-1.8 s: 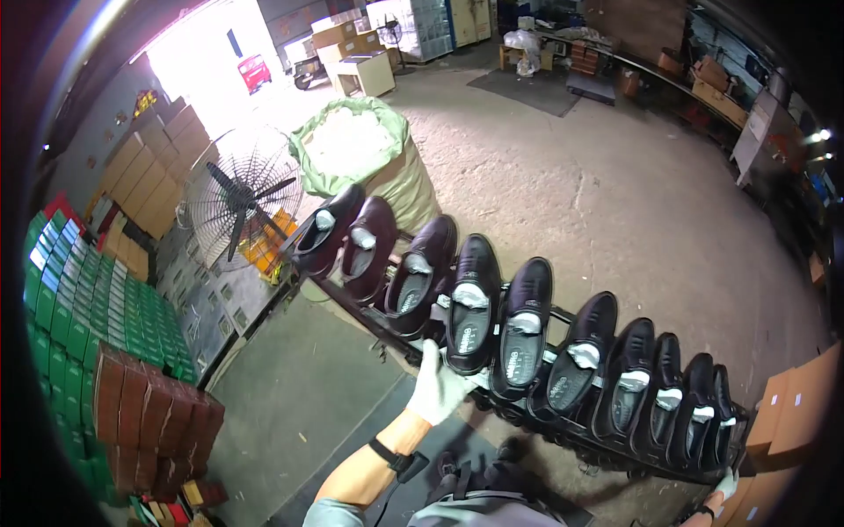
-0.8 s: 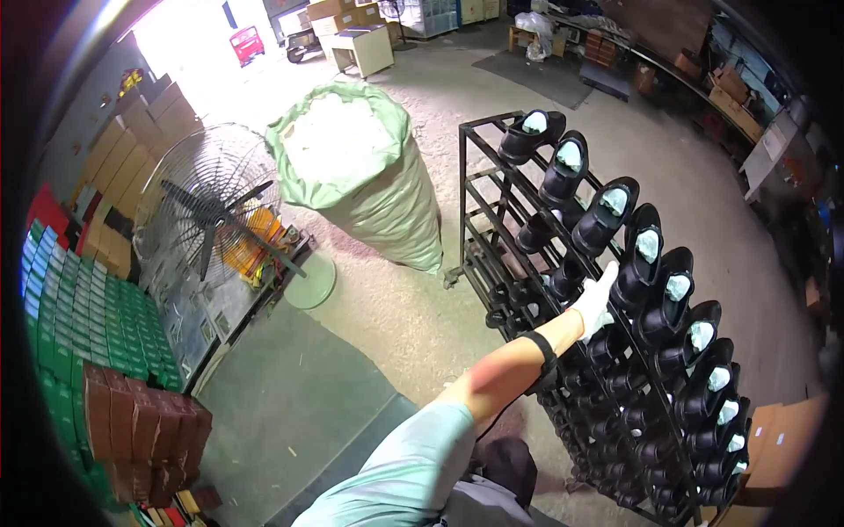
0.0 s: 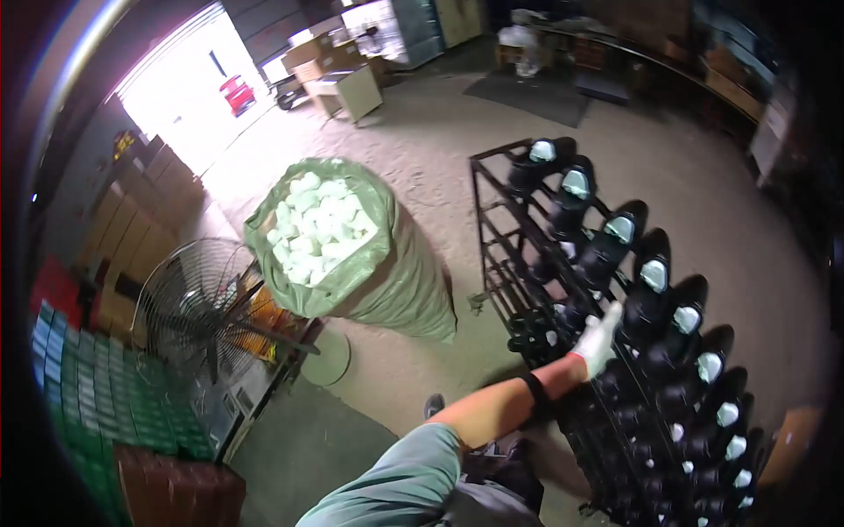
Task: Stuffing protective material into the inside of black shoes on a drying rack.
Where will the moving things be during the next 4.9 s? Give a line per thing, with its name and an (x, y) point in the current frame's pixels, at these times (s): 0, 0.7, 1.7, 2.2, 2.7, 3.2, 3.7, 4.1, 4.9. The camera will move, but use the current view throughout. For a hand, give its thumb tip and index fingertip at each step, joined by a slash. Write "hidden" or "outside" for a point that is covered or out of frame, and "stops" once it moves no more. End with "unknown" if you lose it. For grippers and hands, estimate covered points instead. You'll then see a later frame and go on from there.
white foam insert: hidden hidden (460, 193) (489, 177) (503, 167) (515, 160) stops
white foam insert: hidden hidden (421, 204) (459, 185) (486, 207) (492, 178) (568, 160) (562, 170) (550, 190)
left hand: (614, 302)/(598, 313) (325, 245)/(316, 230) (417, 205)/(451, 204) (460, 181)/(488, 184) (490, 216)/(499, 197) (501, 201)/(499, 172) (532, 216)/(525, 163) (392, 245)/(394, 227) (334, 271)/(319, 261)
right hand: (705, 472)/(710, 471) (337, 254)/(341, 234) (441, 214)/(480, 183) (479, 200)/(498, 166) (518, 161)/(530, 161) (477, 182)/(505, 142) (571, 166)/(594, 147) (564, 191)/(572, 191) (335, 233)/(346, 215)

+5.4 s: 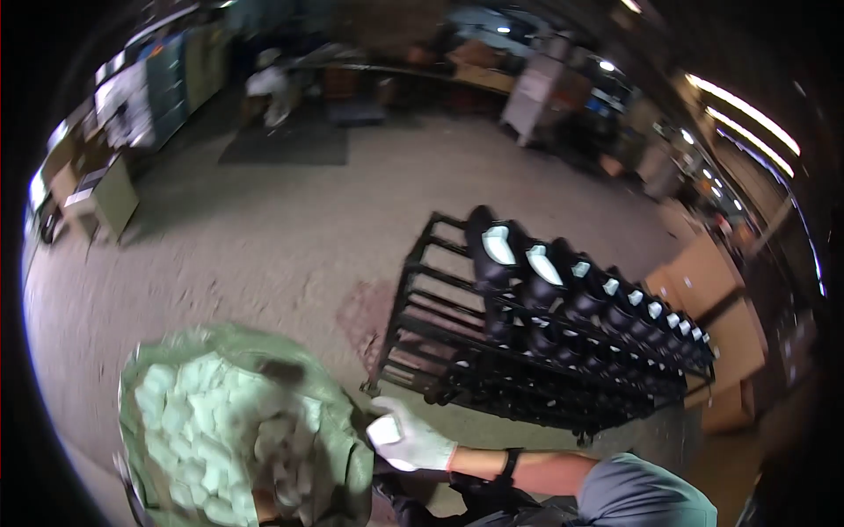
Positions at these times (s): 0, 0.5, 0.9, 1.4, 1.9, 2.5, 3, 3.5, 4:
white foam insert: (385, 433) (621, 316) (616, 278) (595, 266) (589, 281) (595, 292) stops
white foam insert: hidden hidden hidden hidden hidden (640, 352) (623, 294) (620, 298) (621, 304)
white foam insert: hidden (455, 424) (566, 421) (530, 431) (536, 415) (591, 354) (594, 360) (598, 363) (645, 344)
left hand: (409, 385)/(395, 353) (498, 434)/(485, 402) (586, 434)/(578, 401) (549, 446)/(542, 422) (556, 428)/(548, 393) (616, 340)/(618, 334) (628, 346)/(614, 338) (626, 355)/(619, 352) (659, 351)/(654, 326)
right hand: (380, 439)/(381, 404) (626, 310)/(639, 285) (611, 273)/(621, 253) (587, 270)/(603, 257) (586, 286)/(591, 284) (638, 368)/(646, 330) (621, 299)/(623, 287) (618, 303)/(619, 302) (658, 364)/(676, 324)

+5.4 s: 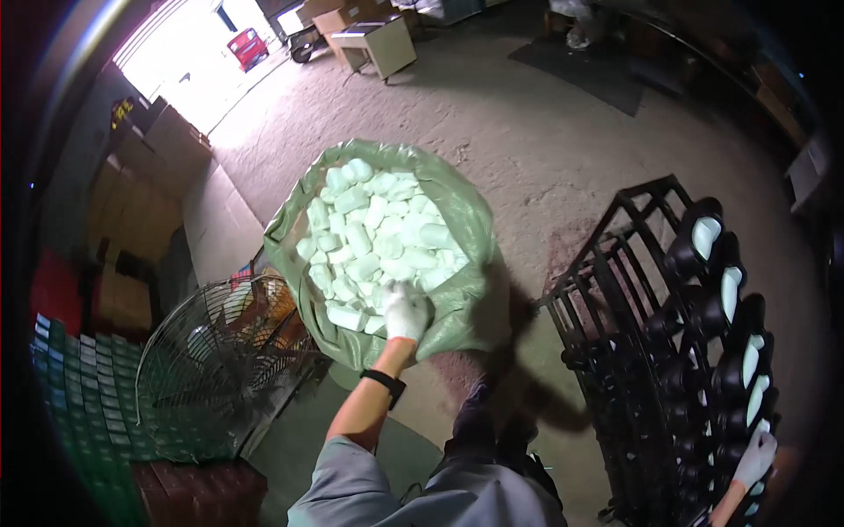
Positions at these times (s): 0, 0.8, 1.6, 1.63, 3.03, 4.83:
white foam insert: (761, 430) hidden (755, 447) stops
white foam insert: hidden (428, 256) (738, 512) hidden (751, 480) (751, 480)
left hand: (426, 298)/(413, 282) (408, 287)/(399, 278) (550, 297)/(568, 283) (560, 307)/(578, 293) outside outside
right hand: (764, 432)/(769, 432) (446, 267)/(452, 246) (735, 513)/(749, 516) unknown

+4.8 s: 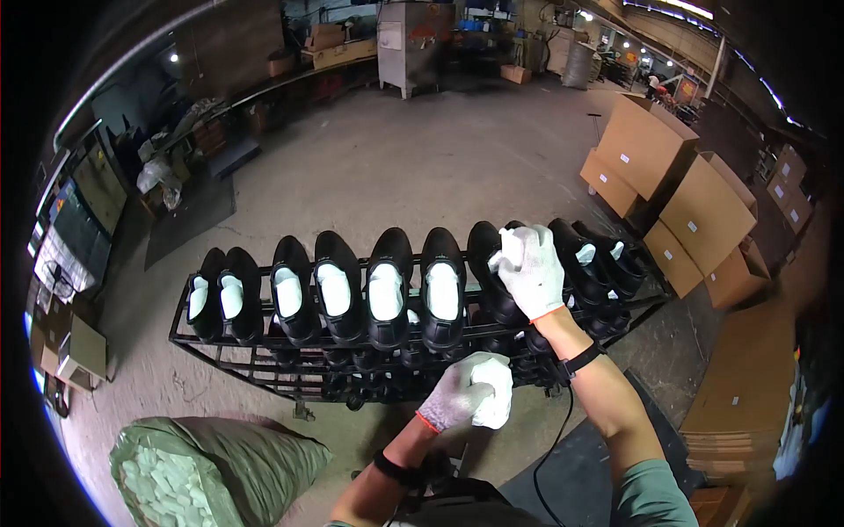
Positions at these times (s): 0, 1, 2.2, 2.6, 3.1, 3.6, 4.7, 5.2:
white foam insert: (510, 248) (511, 286) (494, 281) stops
white foam insert: (492, 393) (531, 362) (564, 339) (550, 258) (548, 270) (546, 284) hidden hidden
left hand: (488, 389)/(505, 368) (524, 356)/(531, 345) (546, 367)/(570, 345) (526, 386)/(544, 370) (542, 382)/(548, 358) (547, 356)/(542, 332) outside (190, 467)/(185, 466)
right hand: (507, 258)/(517, 235) (510, 275)/(512, 266) (575, 329)/(558, 310) (545, 264)/(554, 248) (549, 276)/(553, 260) (550, 278)/(550, 267) (290, 397)/(293, 386) (191, 436)/(179, 427)

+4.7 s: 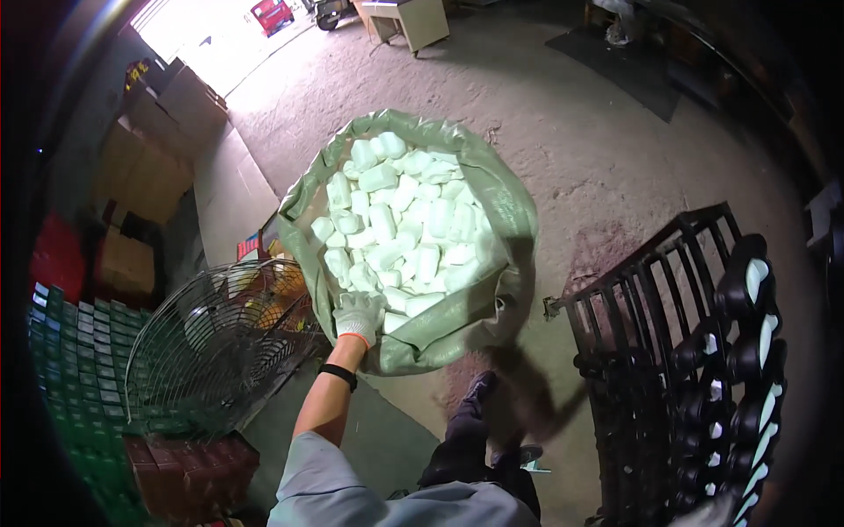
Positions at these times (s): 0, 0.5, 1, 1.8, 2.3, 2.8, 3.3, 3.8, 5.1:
white foam insert: hidden hidden hidden (659, 367) (673, 363) (684, 359) (680, 344) stops
white foam insert: hidden hidden hidden (501, 272) (495, 287) (525, 281) (615, 407) (709, 414) (700, 380)
white foam insert: hidden (457, 240) (473, 264) (503, 307) (496, 325) (523, 326) (596, 396) (693, 317) (655, 378)
left hand: (372, 324)/(370, 300) (471, 250)/(458, 232) (425, 241)/(423, 239) (508, 322)/(504, 300) (498, 335)/(499, 313) (526, 345)/(532, 311) (609, 402)/(609, 399) (702, 295)/(709, 301) (670, 365)/(673, 362)
right hand: (718, 494)/(725, 492) (490, 214)/(491, 193) (439, 257)/(452, 233) (681, 367)/(683, 355) (706, 329)/(705, 338) (683, 352)/(687, 353) (615, 414)/(640, 379) (713, 412)/(722, 412) (691, 380)/(697, 383)

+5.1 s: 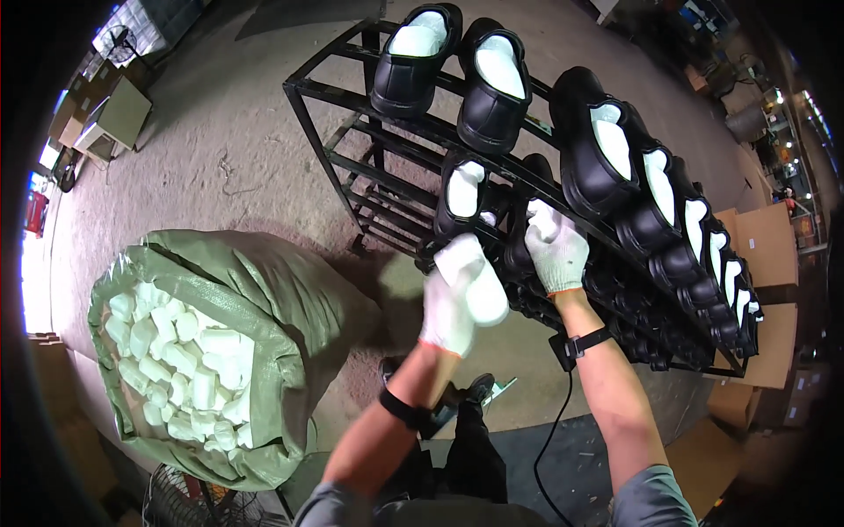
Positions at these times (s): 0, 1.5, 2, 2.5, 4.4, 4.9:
white foam insert: (542, 220) (528, 236) stops
white foam insert: (472, 279) (549, 315) (598, 251) hidden (576, 247) (576, 247)
white foam insert: hidden hidden hidden hidden (344, 351) (554, 353)
left hand: (475, 254)/(481, 242) (545, 333)/(527, 295) (581, 315)/(556, 280) (583, 317)/(551, 287) (158, 313)/(167, 315) (450, 460)/(433, 358)
right hand: (530, 229)/(543, 224) (552, 329)/(566, 289) (598, 227)/(605, 225) (583, 232)/(588, 225) (355, 360)/(355, 306) (561, 369)/(585, 319)

